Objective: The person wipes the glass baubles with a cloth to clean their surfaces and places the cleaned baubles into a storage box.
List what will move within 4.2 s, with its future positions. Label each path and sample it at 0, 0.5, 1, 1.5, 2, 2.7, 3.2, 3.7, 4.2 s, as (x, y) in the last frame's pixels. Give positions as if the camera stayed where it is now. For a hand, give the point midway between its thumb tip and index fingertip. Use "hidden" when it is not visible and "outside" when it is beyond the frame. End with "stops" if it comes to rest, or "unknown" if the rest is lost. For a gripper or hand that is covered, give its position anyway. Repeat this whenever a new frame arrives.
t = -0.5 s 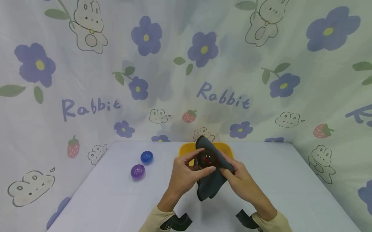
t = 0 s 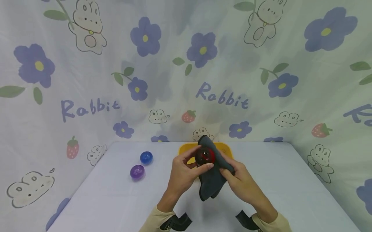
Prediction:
red glass bauble: (205, 157) (205, 160) (212, 166) (212, 168) (212, 165) (207, 162) (209, 165) stops
left hand: (201, 155) (202, 160) (210, 167) (211, 168) (208, 164) (204, 162) (207, 167) (211, 168) (208, 165)

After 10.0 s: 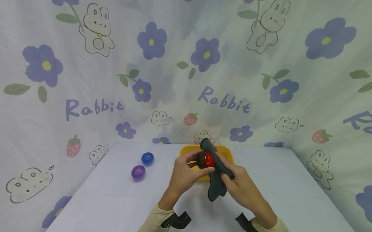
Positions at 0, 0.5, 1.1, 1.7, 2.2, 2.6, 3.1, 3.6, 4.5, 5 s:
red glass bauble: (206, 160) (209, 165) (213, 168) (212, 166) (206, 161) (205, 162) (207, 164) (214, 169) (210, 163) (205, 159)
left hand: (203, 160) (208, 166) (212, 169) (208, 165) (204, 161) (204, 161) (207, 164) (212, 170) (205, 162) (203, 158)

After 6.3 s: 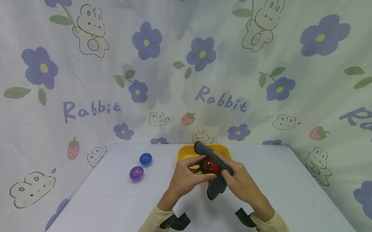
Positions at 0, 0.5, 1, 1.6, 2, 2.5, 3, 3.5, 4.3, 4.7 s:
red glass bauble: (209, 166) (206, 162) (201, 158) (202, 161) (206, 165) (209, 166) (204, 160) (202, 159) (209, 168) (210, 168)
dark gray cloth: (219, 167) (216, 171) (213, 171) (215, 169) (216, 166) (218, 166) (214, 170) (213, 169) (213, 162) (217, 165)
left hand: (206, 166) (202, 162) (197, 157) (200, 161) (204, 165) (205, 165) (200, 159) (198, 157) (207, 168) (207, 168)

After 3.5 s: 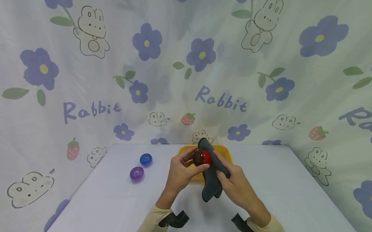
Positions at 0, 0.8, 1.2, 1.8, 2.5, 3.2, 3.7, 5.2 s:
red glass bauble: (202, 159) (210, 167) (213, 167) (212, 163) (205, 160) (205, 159) (197, 155) (194, 155)
dark gray cloth: (213, 169) (213, 162) (217, 165) (218, 170) (214, 171) (217, 171) (221, 166) (228, 156)
left hand: (198, 156) (207, 168) (207, 168) (205, 165) (199, 160) (197, 160) (189, 156) (186, 157)
right hand: (210, 161) (208, 166) (210, 163) (211, 161) (210, 161) (212, 161) (222, 154) (236, 145)

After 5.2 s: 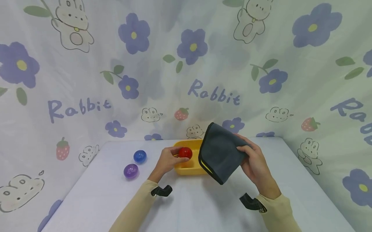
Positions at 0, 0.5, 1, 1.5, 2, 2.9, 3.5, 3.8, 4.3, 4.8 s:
red glass bauble: (185, 153) (188, 155) (187, 158) (188, 161) (195, 166) stops
purple glass bauble: (131, 171) (131, 171) (131, 171) (131, 171) (131, 171) (131, 171) (131, 171) (131, 171) (132, 171) (142, 166)
left hand: (180, 153) (184, 156) (184, 162) (184, 162) (176, 155) (130, 156) (123, 167) (125, 171) (126, 172) (137, 166)

